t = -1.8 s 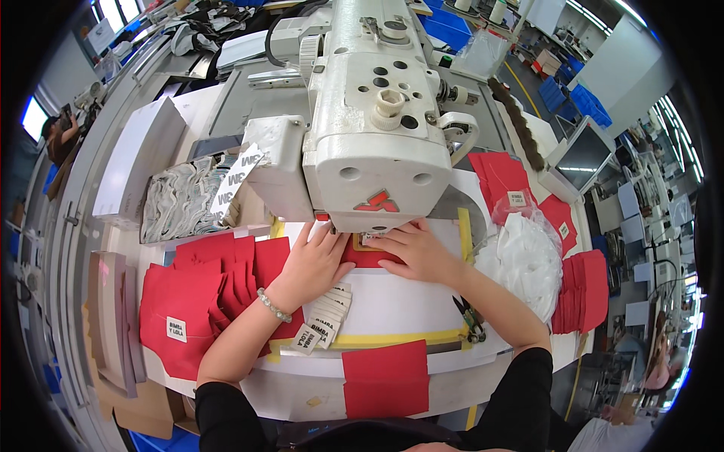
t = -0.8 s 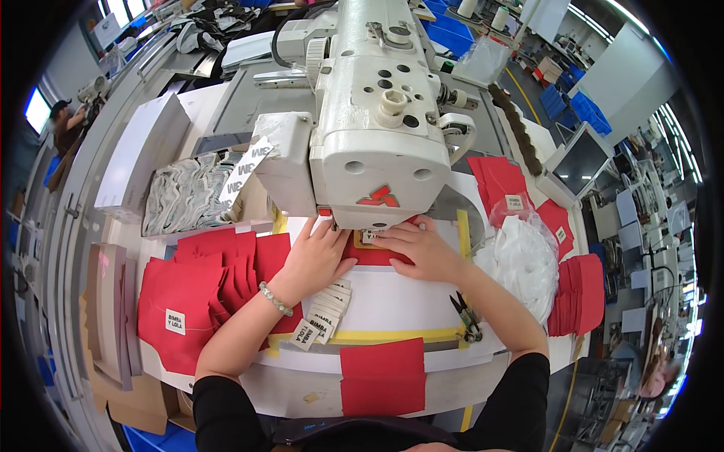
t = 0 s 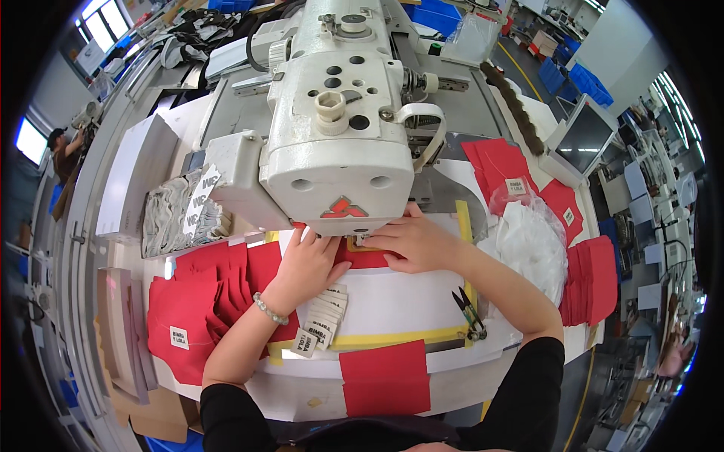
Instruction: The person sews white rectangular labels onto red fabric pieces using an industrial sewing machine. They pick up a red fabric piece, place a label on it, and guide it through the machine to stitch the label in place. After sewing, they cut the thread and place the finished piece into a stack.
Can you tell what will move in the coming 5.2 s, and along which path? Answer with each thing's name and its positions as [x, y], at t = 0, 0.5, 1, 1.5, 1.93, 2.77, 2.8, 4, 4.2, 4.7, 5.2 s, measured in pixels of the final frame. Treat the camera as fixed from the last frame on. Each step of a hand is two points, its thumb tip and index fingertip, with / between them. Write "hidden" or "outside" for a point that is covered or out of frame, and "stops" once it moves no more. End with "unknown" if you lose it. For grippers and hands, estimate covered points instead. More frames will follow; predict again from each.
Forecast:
red fabric piece with white label: [364, 255] [359, 248] [359, 240] [357, 242] [341, 254] [354, 255] [355, 254] [350, 255] [348, 257] [353, 237] [358, 235]
left hand: [346, 263]/[336, 228] [339, 255]/[333, 224] [338, 245]/[334, 220] [338, 248]/[332, 225] [318, 258]/[319, 233] [344, 252]/[355, 244] [344, 252]/[354, 245] [332, 251]/[348, 239] [331, 254]/[346, 242] [326, 237]/[341, 226] [319, 239]/[334, 226]
right hand: [387, 258]/[370, 246] [386, 253]/[367, 241] [383, 245]/[366, 229] [397, 252]/[380, 239] [378, 262]/[363, 253] [379, 261]/[370, 246] [379, 261]/[370, 246] [376, 260]/[370, 251] [373, 263]/[367, 252] [386, 243]/[384, 241] [409, 300]/[417, 301]

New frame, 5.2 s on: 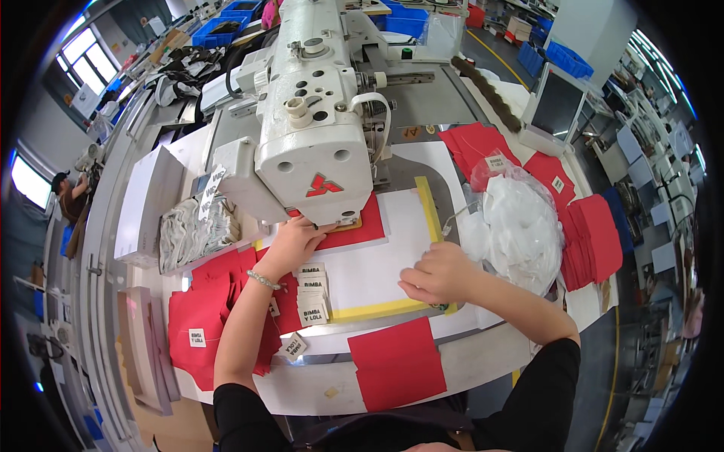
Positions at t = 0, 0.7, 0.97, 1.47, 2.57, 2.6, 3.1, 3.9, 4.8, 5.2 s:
red fabric piece with white label: [355, 232] [363, 234] [364, 233] [363, 234] [365, 259] [365, 259] [365, 261] [311, 297] [270, 265] [183, 299]
black and green thread snips: [447, 288] [447, 288] [447, 288] [447, 288] [448, 281] [448, 281] [461, 276] [374, 255] [424, 252] [449, 261]
left hand: [320, 240]/[333, 226] [319, 261]/[327, 253] [320, 262]/[328, 253] [323, 262]/[329, 254] [342, 309]/[352, 298] [341, 309]/[352, 299] [325, 304]/[336, 291] [316, 353]/[325, 343] [242, 249]/[244, 241] [142, 326]/[143, 319]
right hand: [407, 281]/[414, 280] [434, 263]/[421, 252] [417, 242]/[412, 240] [413, 241]/[413, 239] [432, 289]/[443, 275] [436, 286]/[449, 272] [466, 278]/[470, 273] [384, 259]/[370, 244] [424, 256]/[424, 240] [446, 263]/[448, 244]

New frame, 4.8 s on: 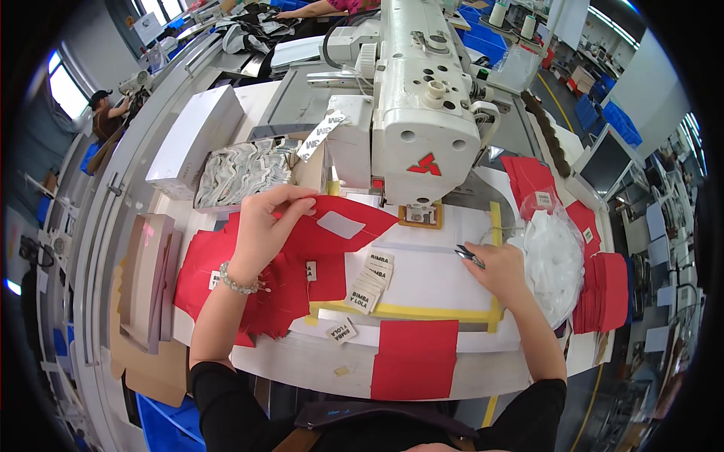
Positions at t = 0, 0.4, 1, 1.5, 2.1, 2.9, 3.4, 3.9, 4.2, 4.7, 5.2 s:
red fabric piece with white label: [330, 227] [230, 234] [229, 269] stops
black and green thread snips: [472, 258] [489, 271] [488, 299] stops
thin white backing patch: hidden hidden hidden hidden [504, 256] [449, 265] [428, 239] [419, 229] [418, 220] stops
left hand: [307, 203]/[311, 196] [168, 252]/[171, 245] [209, 270]/[207, 264] [285, 281]/[285, 273] [375, 304]/[382, 295] [433, 278]/[436, 264] [415, 244]/[417, 242] [400, 266]/[410, 236] [395, 263]/[400, 227] [396, 278]/[407, 232] [392, 272]/[400, 225]
right hand: [464, 263]/[468, 248] [481, 275]/[487, 258] [496, 304]/[511, 280] [516, 332]/[519, 323] [513, 263]/[513, 265] [454, 290]/[454, 287] [442, 249]/[439, 244] [437, 263]/[434, 241] [434, 263]/[433, 236] [439, 257]/[441, 233] [437, 258]/[439, 234]

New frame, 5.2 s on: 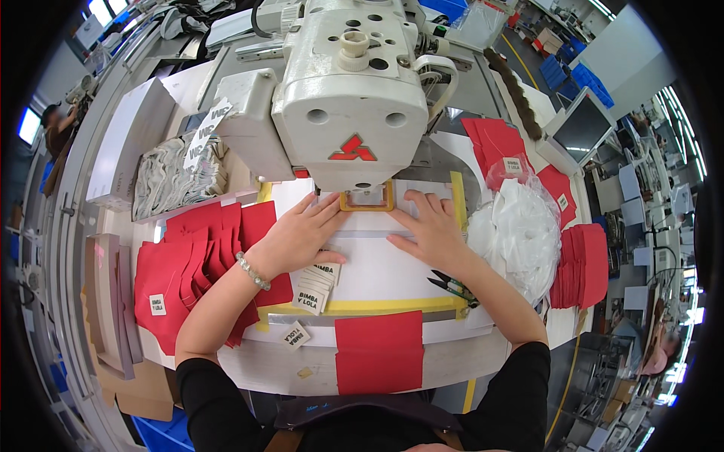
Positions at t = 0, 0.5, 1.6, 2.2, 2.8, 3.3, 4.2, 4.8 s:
plain red fabric piece: [592, 263] [592, 263] [590, 263] [599, 260] [393, 298] [392, 303] [388, 298] [385, 298]
plain red fabric piece: hidden hidden hidden [597, 268] [393, 305] [393, 309] [389, 307] [386, 305]
left hand: [344, 261]/[347, 207] [376, 254]/[378, 207] [379, 300]/[407, 274] [386, 301]/[419, 278] [359, 290]/[360, 257] [371, 339]/[373, 334] [369, 361]/[386, 341] [392, 363]/[401, 344]
right hand: [393, 240]/[393, 212] [390, 241]/[389, 214] [575, 309]/[588, 297] [606, 294]/[609, 291] [386, 358]/[377, 347] [376, 384]/[376, 372] [436, 345]/[434, 330] [433, 344]/[428, 336]

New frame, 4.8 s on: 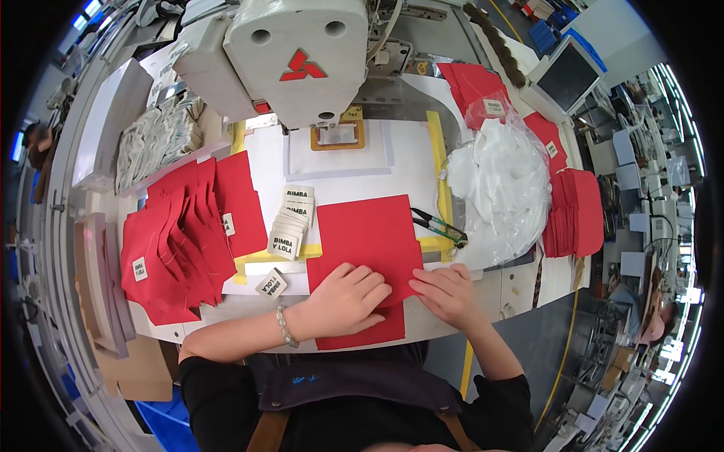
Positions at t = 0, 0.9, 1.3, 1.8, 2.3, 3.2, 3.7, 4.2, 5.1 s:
plain red fabric piece: [366, 244] [370, 242] [370, 239] [368, 243] [372, 237] [370, 237] [371, 239] [374, 244] [415, 167]
left hand: [378, 314]/[385, 292] [378, 298]/[375, 289] [375, 291]/[374, 273] [371, 315]/[386, 287] [382, 303]/[373, 291] [379, 290]/[377, 285] [372, 293]/[370, 290] [367, 297]/[382, 291] [358, 203]/[369, 193]
right hand: [421, 293]/[414, 283] [419, 285]/[417, 274] [431, 283]/[431, 263] [434, 288]/[416, 279] [417, 284]/[412, 272] [422, 285]/[415, 272] [421, 287]/[415, 273] [443, 231]/[405, 243] [450, 199]/[452, 149]

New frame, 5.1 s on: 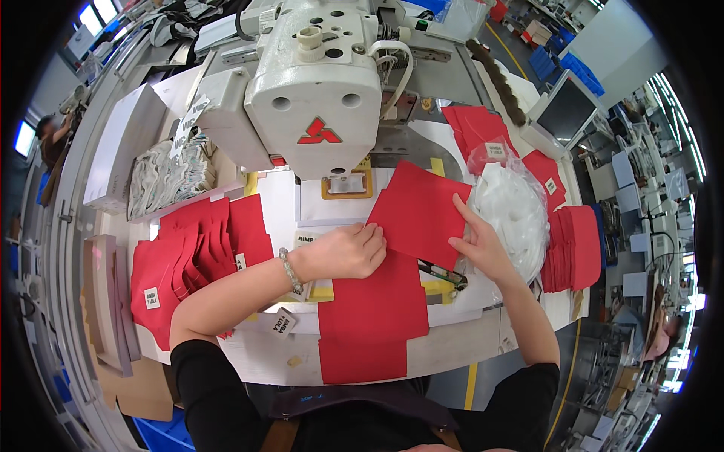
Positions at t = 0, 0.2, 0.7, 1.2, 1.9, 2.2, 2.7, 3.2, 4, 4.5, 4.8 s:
plain red fabric piece: [420, 214] [413, 204] [357, 194] [346, 195] stops
left hand: [365, 247]/[376, 238] [359, 239]/[370, 229] [314, 230]/[324, 215] [304, 224]/[303, 210] [304, 235]/[306, 218] [302, 232]/[305, 214] [302, 234]/[306, 213] [303, 239]/[305, 221] [301, 243]/[305, 222] [302, 243]/[305, 221] [287, 250]/[291, 235]
right hand: [452, 243]/[454, 195] [447, 232]/[447, 182] [401, 222]/[387, 194] [388, 227]/[377, 208] [387, 231]/[378, 208] [386, 231]/[378, 207] [386, 232]/[377, 208] [398, 231]/[389, 214] [393, 214]/[391, 192] [402, 232]/[395, 212] [408, 233]/[396, 211]

